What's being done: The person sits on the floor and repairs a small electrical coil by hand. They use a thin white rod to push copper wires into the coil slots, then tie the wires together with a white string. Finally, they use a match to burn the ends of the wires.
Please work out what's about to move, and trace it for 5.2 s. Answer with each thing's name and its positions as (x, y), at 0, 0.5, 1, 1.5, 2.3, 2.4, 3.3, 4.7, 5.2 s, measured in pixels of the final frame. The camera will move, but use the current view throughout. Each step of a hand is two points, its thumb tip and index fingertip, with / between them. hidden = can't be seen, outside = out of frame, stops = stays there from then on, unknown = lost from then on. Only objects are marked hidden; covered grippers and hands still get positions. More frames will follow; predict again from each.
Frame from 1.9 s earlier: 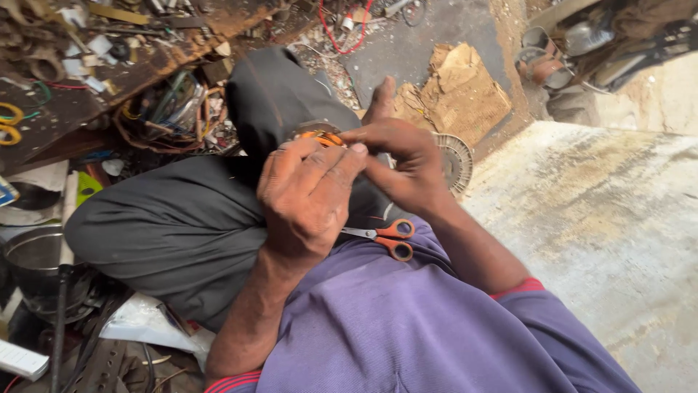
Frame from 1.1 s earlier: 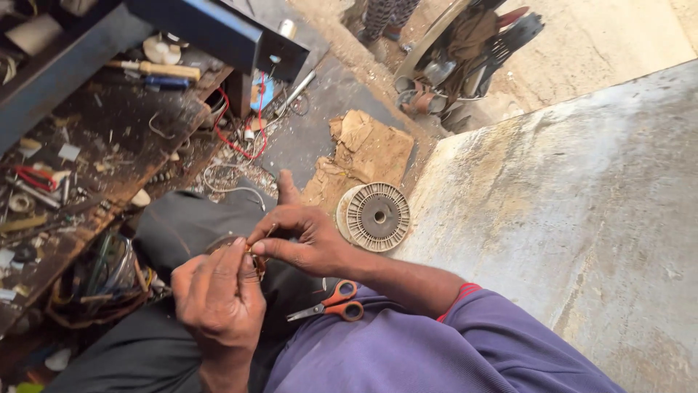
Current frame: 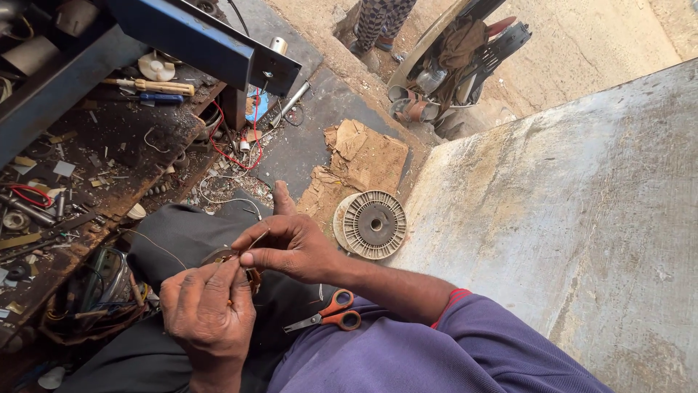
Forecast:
copper-wound stator coil: (232, 271) (225, 279) (220, 269) stops
thin white rod-like wire sleeve: (256, 241) (276, 218) (272, 219) (271, 222) (270, 224) (271, 223) (270, 222) (263, 218) (256, 218)
left hand: (242, 263)/(233, 259) (240, 271)/(231, 269) (244, 260)/(234, 265) (241, 257)/(231, 262) (242, 255)/(234, 259) (243, 256)/(236, 260) (247, 255)/(223, 248) (229, 258)/(221, 260) (237, 253)/(227, 257)
right hand: (250, 261)/(242, 250) (268, 232)/(262, 229) (265, 231)/(260, 224) (262, 234)/(257, 227) (261, 236)/(256, 229) (261, 235)/(256, 228) (259, 236)/(255, 227) (251, 234)/(250, 225) (247, 236)/(244, 217)

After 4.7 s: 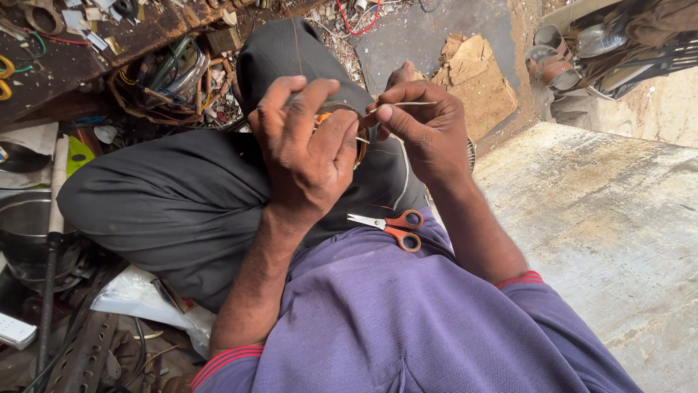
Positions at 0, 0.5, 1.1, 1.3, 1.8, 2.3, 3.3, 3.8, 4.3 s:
copper-wound stator coil: (337, 129) (335, 126) (335, 132) (338, 136) (338, 136) (339, 137) (343, 143) stops
thin white rod-like wire sleeve: (406, 104) (399, 99) (396, 105) (397, 102) (394, 101) (386, 105) (381, 116) (372, 119) (368, 124)
left hand: (356, 123)/(349, 120) (366, 123)/(354, 121) (361, 118)/(346, 121) (350, 118)/(343, 115) (350, 125)/(340, 122) (346, 114)/(338, 114) (343, 117)/(336, 117) (348, 119)/(338, 121) (342, 117)/(336, 118)
right hand: (385, 113)/(386, 102) (379, 112)/(386, 90) (372, 116)/(382, 86) (372, 115)/(382, 85) (369, 113)/(377, 86) (363, 115)/(370, 88) (364, 123)/(369, 114) (372, 119)/(380, 118) (366, 126)/(377, 124)

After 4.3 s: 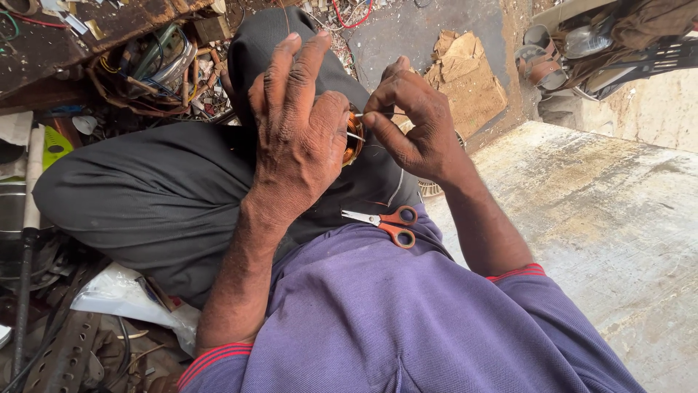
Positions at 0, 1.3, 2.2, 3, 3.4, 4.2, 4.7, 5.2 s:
left hand: (341, 107)/(336, 107) (349, 108)/(341, 107) (341, 111)/(333, 112) (341, 110)/(334, 113) (345, 111)/(334, 114) (354, 112)/(351, 106) (348, 112)/(339, 109) (349, 113)/(338, 114)
right hand: (366, 117)/(378, 115) (360, 118)/(367, 109) (356, 120)/(359, 107) (361, 119)/(363, 113) (358, 117)/(360, 109) (371, 115)/(365, 111) (402, 116)/(416, 90) (385, 106)/(402, 101)

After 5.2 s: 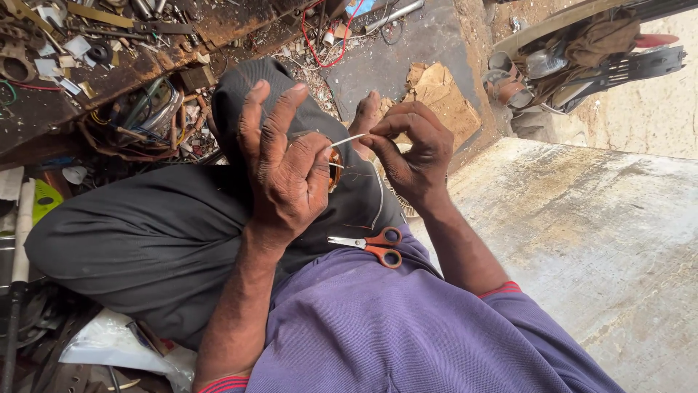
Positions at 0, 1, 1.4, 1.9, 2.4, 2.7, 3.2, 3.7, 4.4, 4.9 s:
thin white rod-like wire sleeve: (351, 139) (366, 132) (359, 134) (358, 134) (357, 131) (357, 124) (353, 136) (355, 132) (360, 130) (351, 135)
left hand: (328, 146)/(319, 147) (329, 149)/(323, 152) (329, 147)/(320, 149) (327, 148)/(318, 151) (309, 146)/(306, 140) (306, 156)/(302, 151) (318, 151)/(315, 145) (320, 154)/(313, 150) (322, 149)/(314, 144) (317, 147)/(310, 142)
right hand: (362, 137)/(377, 131) (348, 146)/(348, 133) (342, 151)/(343, 138) (336, 150)/(335, 139) (337, 148)/(334, 137) (338, 145)/(336, 140) (330, 158)/(333, 153) (335, 150)/(332, 142) (340, 145)/(338, 136) (334, 146)/(331, 140)

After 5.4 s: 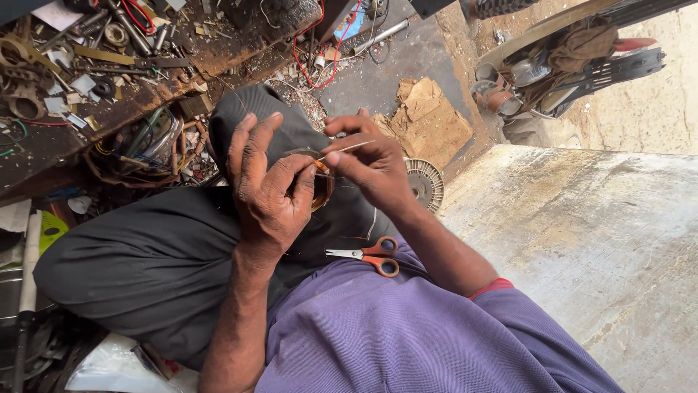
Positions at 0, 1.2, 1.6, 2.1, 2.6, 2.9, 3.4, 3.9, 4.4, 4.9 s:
orange-handled scissors: (365, 254) (360, 248) (361, 245) (292, 222) (288, 203) (272, 192) (222, 107) (229, 45) (257, 35) (285, 24)
thin white rod-like wire sleeve: (349, 147) (337, 230) (298, 233) (253, 216) (232, 193) (222, 179) (174, 83) (162, 70) (224, 164) (268, 231)
left hand: (314, 165)/(305, 159) (339, 231)/(334, 226) (307, 227)/(300, 225) (260, 214)/(250, 215) (238, 194)/(232, 200) (232, 182)/(223, 185) (179, 86)/(176, 94) (142, 45)/(144, 44) (194, 165)/(198, 172) (264, 229)/(254, 218)
right hand: (333, 162)/(328, 154) (352, 258)/(342, 236) (379, 269)/(364, 240) (317, 240)/(279, 197) (308, 218)/(269, 187) (300, 210)/(253, 174) (258, 130)/(195, 88) (255, 77)/(218, 21) (279, 28)/(283, 20) (287, 96)/(284, 82)

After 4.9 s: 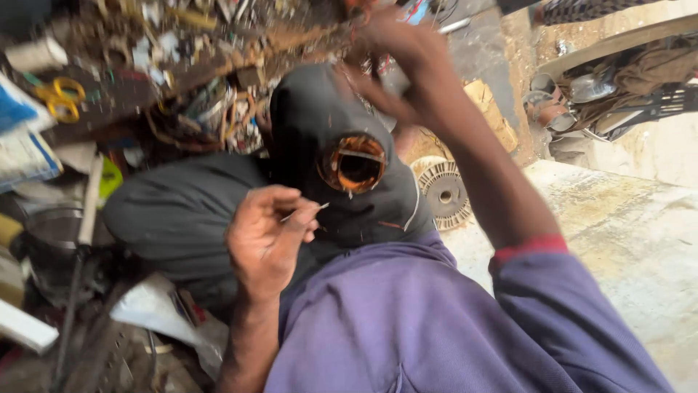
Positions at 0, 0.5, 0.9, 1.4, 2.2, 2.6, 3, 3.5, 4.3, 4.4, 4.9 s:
thin white rod-like wire sleeve: (313, 211) (377, 203) (371, 185) (448, 155) (409, 121) (404, 138) (379, 153) (416, 143) (408, 147) stops
left hand: (309, 208)/(301, 195) (370, 208)/(365, 197) (352, 188)/(347, 187) (297, 180)/(285, 169) (377, 150)/(370, 150) (384, 156)/(376, 154) (375, 154)/(378, 140) (387, 157)/(378, 159) (398, 162)/(382, 167) stops
right hand: (350, 79)/(351, 65) (382, 204)/(390, 194) (432, 170)/(436, 169) (433, 163)/(433, 158) (402, 139)/(422, 95) (390, 162)/(387, 141) (380, 162)/(382, 150) (425, 138)/(415, 130) (422, 137)/(423, 127) stops

